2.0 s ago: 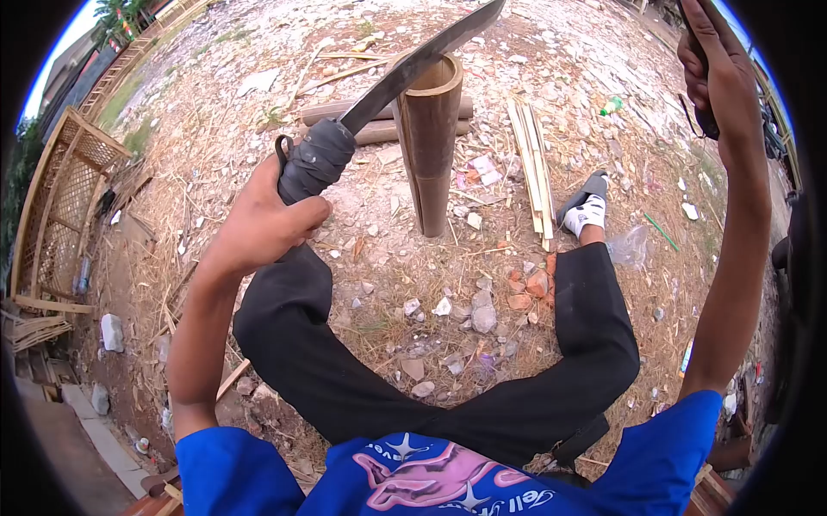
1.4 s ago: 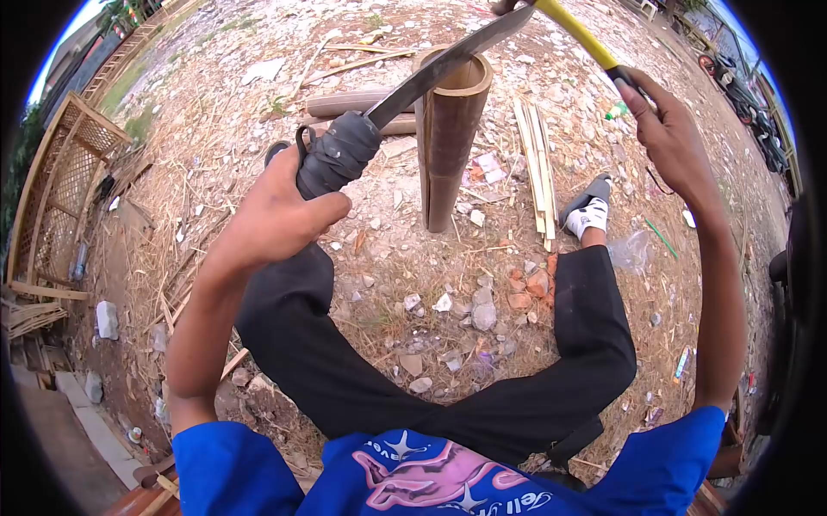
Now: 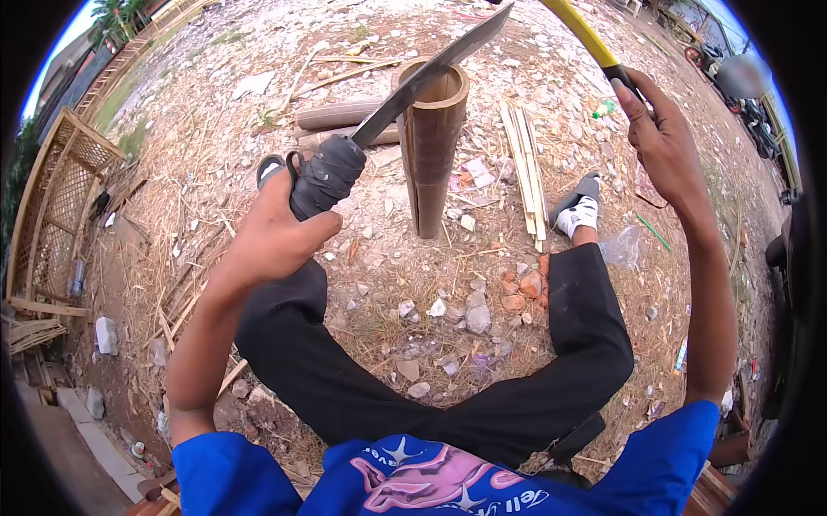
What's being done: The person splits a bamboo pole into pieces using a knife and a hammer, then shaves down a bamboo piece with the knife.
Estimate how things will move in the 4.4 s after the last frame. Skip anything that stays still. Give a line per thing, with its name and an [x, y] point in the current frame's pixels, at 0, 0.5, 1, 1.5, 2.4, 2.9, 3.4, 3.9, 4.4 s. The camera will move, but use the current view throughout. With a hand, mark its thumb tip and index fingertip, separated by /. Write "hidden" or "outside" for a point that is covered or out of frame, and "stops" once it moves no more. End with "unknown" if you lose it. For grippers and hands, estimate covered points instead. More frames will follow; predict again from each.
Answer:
machete with black wrapped handle: [385, 114] [398, 120] [392, 118] [401, 120] [501, 104] [554, 132] [506, 150] [521, 155] [531, 140]
yellow-handled claw hammer: [588, 39] [612, 22] [643, 22] [636, 34] [502, 268] stops
thick hollow bamboo pole: [430, 152] [430, 152] [430, 152] [430, 152] [451, 145] [484, 155] [453, 159] [461, 160] [475, 156]
left hand: [327, 221]/[322, 190] [336, 227]/[326, 199] [340, 223]/[337, 189] [370, 226]/[348, 191] [529, 179]/[516, 159] [487, 146]/[441, 67] [475, 165]/[458, 111] [482, 169]/[468, 115] [486, 184]/[461, 105]
right hand: [621, 85]/[615, 71] [633, 65]/[625, 53] [658, 58]/[644, 39] [640, 77]/[624, 66] [574, 190]/[533, 177] [546, 217]/[553, 222] [500, 257]/[511, 243] [512, 262]/[520, 248] [530, 240]/[539, 204]

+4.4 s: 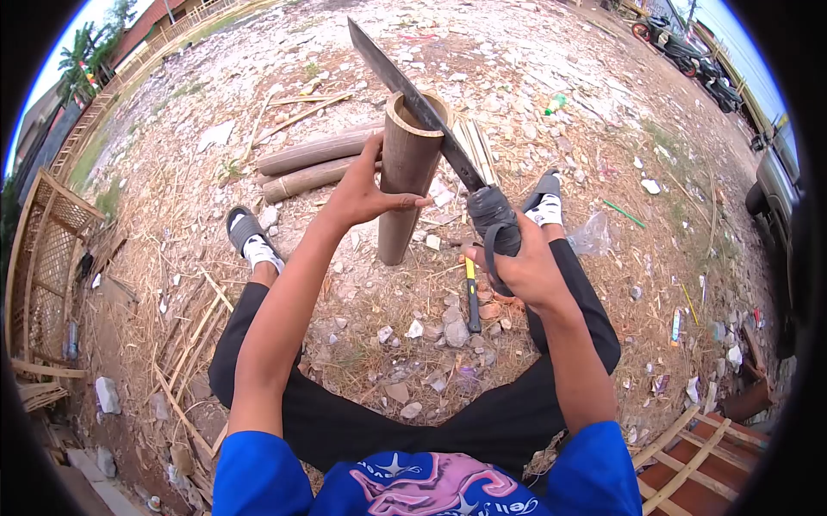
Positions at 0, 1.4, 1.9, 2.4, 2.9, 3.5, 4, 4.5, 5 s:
machete with black wrapped handle: [456, 155] [474, 170] [517, 149] [475, 148] [456, 166] [504, 145] [478, 131] [512, 83] [402, 127]
thick hollow bamboo pole: [407, 181] [418, 178] [409, 182] [395, 183] [394, 181] [419, 177] [397, 164] [377, 165] [368, 156]
left hand: [425, 205]/[393, 134] [437, 213]/[396, 163] [383, 184]/[376, 142] [311, 218]/[308, 202] [410, 224]/[374, 153] [374, 199]/[347, 143] [314, 237]/[315, 214] [315, 251]/[314, 231] [316, 239]/[315, 227]
right hand: [470, 250]/[476, 214] [495, 272]/[506, 255] [528, 241]/[536, 220] [482, 219]/[493, 213] [465, 252]/[476, 220] [510, 216]/[516, 205] [479, 202]/[490, 187] [511, 106]/[516, 123] [404, 176]/[417, 169]

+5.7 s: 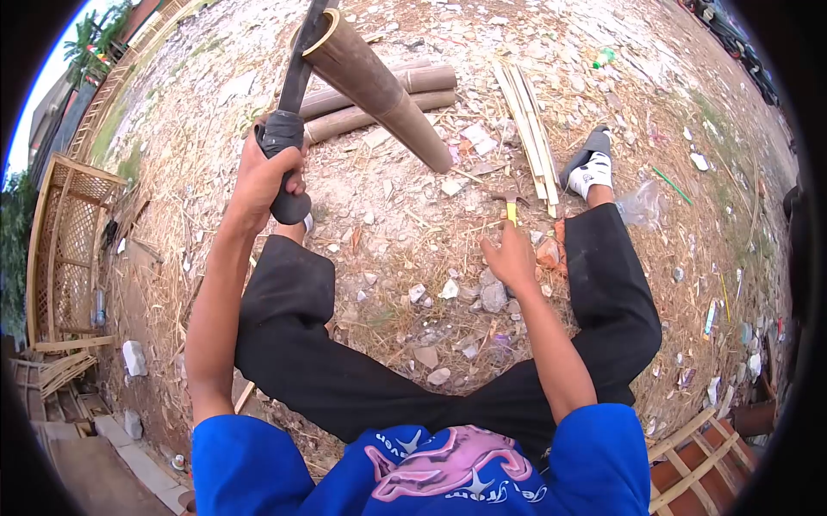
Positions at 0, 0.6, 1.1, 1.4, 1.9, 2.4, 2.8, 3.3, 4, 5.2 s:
machete with black wrapped handle: [292, 93] [311, 115] [272, 118] [303, 98] [343, 100] [359, 101] [402, 128] [385, 113] [384, 113] [359, 127]
yellow-handled claw hammer: [512, 224] [516, 236] [525, 205] [529, 182] [586, 81] hidden [614, 50] hidden [587, 68] hidden
thick hollow bamboo pole: [385, 101] [406, 111] [384, 122] [395, 108] [399, 112] [404, 112] [437, 120] [424, 113] [421, 118] [400, 114]
left hand: [300, 155]/[291, 130] [292, 198]/[295, 164] [259, 212]/[272, 172] [283, 185]/[286, 154] [303, 201]/[308, 150] [321, 203]/[319, 163] [355, 202]/[356, 159] [343, 196]/[342, 155] [340, 196]/[339, 151] [339, 198]/[332, 168]
right hand: [485, 242]/[505, 228] [515, 275]/[526, 265] [546, 268]/[534, 257] [527, 231]/[524, 234] [566, 149]/[566, 139] unknown

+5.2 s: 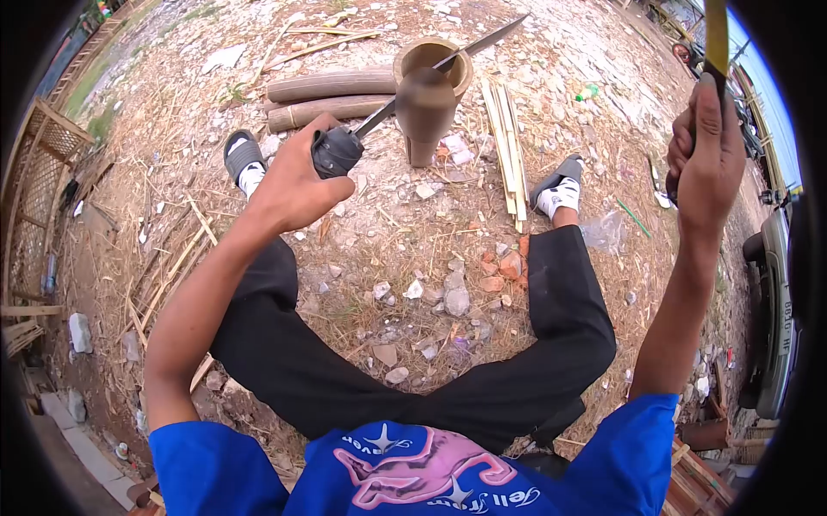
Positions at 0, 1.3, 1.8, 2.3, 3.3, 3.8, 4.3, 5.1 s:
machete with black wrapped handle: [382, 114] [375, 116] [399, 112] [406, 111] [381, 108] [399, 115] stops
yellow-handled claw hammer: [716, 45] [546, 136] [555, 93] [563, 123] [553, 162] [639, 48] [544, 148] [528, 120]
left hand: [349, 179]/[344, 149] [346, 171]/[341, 139] [362, 174]/[359, 143] [368, 176]/[363, 146] [355, 169]/[347, 137] [369, 174]/[360, 146] [380, 168]/[372, 143] [383, 176]/[373, 148]
right hand: [708, 88]/[677, 100] [557, 172]/[563, 177] [562, 132]/[571, 144] [568, 157]/[570, 168] [553, 187]/[555, 196] [629, 89]/[616, 108] [551, 176]/[554, 187] [539, 151]/[545, 162]

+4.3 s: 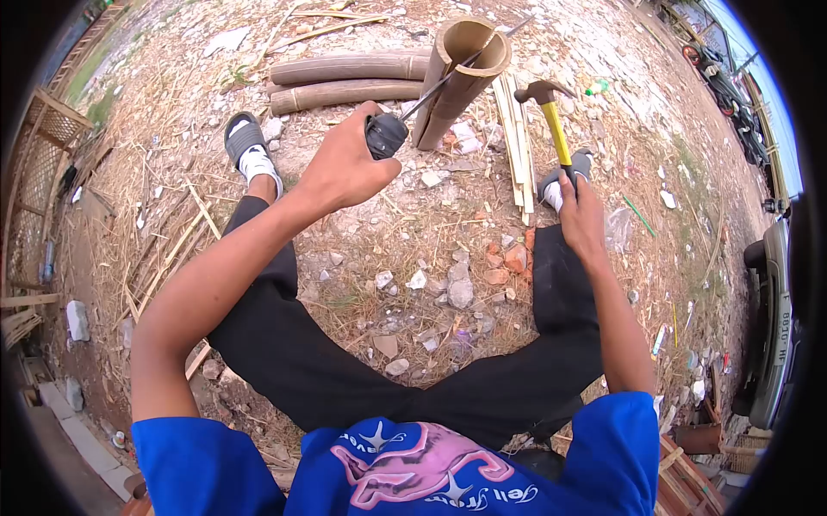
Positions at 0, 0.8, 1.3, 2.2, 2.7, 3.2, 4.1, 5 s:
machete with black wrapped handle: [424, 98] [419, 101] [424, 104] [423, 105] [402, 90] [383, 51] [386, 46] [419, 47]
yellow-handled claw hammer: [560, 142] [545, 111] [579, 72] [559, 93] [544, 146] [575, 109] [589, 177] [641, 129]
thick hollow bamboo pole: [451, 90] [448, 90] [454, 93] [454, 93] [432, 79] [432, 69] [439, 84] [467, 91]
left hand: [390, 154]/[381, 127] [392, 162]/[382, 133] [391, 162]/[383, 128] [394, 163]/[384, 132] [385, 150]/[374, 125] [345, 98]/[346, 85] [313, 83]/[328, 44] [354, 83]/[353, 55]
right hand: [566, 171]/[567, 182] [555, 144]/[560, 155] [582, 114]/[587, 132] [567, 125]/[573, 137] [554, 174]/[559, 184] [571, 147]/[558, 160] [572, 215]/[564, 224] [623, 173]/[614, 179]

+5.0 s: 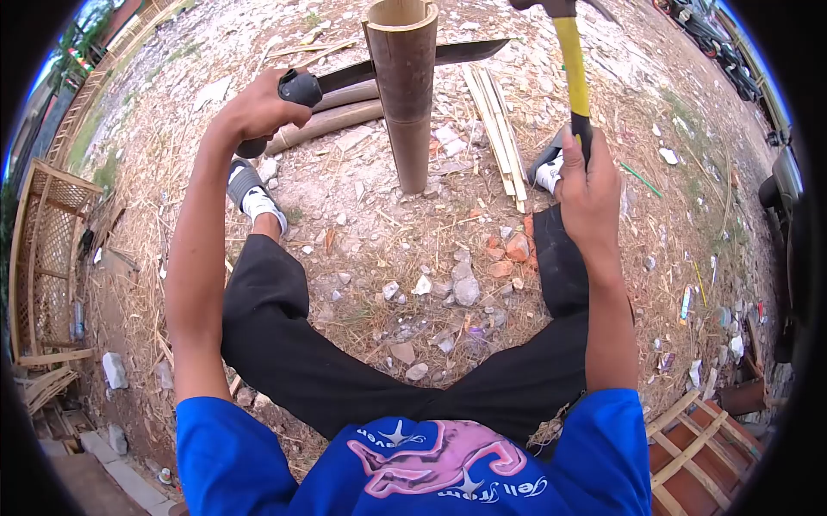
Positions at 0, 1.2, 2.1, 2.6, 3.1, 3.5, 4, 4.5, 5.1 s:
machete with black wrapped handle: [351, 74] [354, 81] [368, 84] [363, 78] [382, 88] [372, 82] [382, 104] [404, 118] [363, 119]
yellow-handled claw hammer: [578, 84] [587, 21] [543, 43] [537, 109] [571, 36] [520, 169] [527, 80] [542, 139] [538, 185]
thick hollow bamboo pole: [406, 101] [405, 101] [414, 91] [407, 86] [423, 91] [415, 87] [431, 95] [444, 112] [415, 112]
left hand: [302, 122]/[301, 96] [315, 126]/[310, 108] [338, 126]/[330, 110] [331, 119]/[322, 109] [348, 128]/[340, 113] [343, 127]/[336, 109] [349, 141]/[345, 121] [354, 131]/[351, 111] [317, 166]/[316, 143]
right hand: [568, 134]/[566, 143] [581, 37]/[580, 57] [552, 79]/[567, 99] [546, 144]/[556, 144] [570, 73]/[574, 95] [536, 200]/[542, 201] [539, 116]/[550, 125] [538, 167]/[544, 168] [530, 217]/[521, 228]

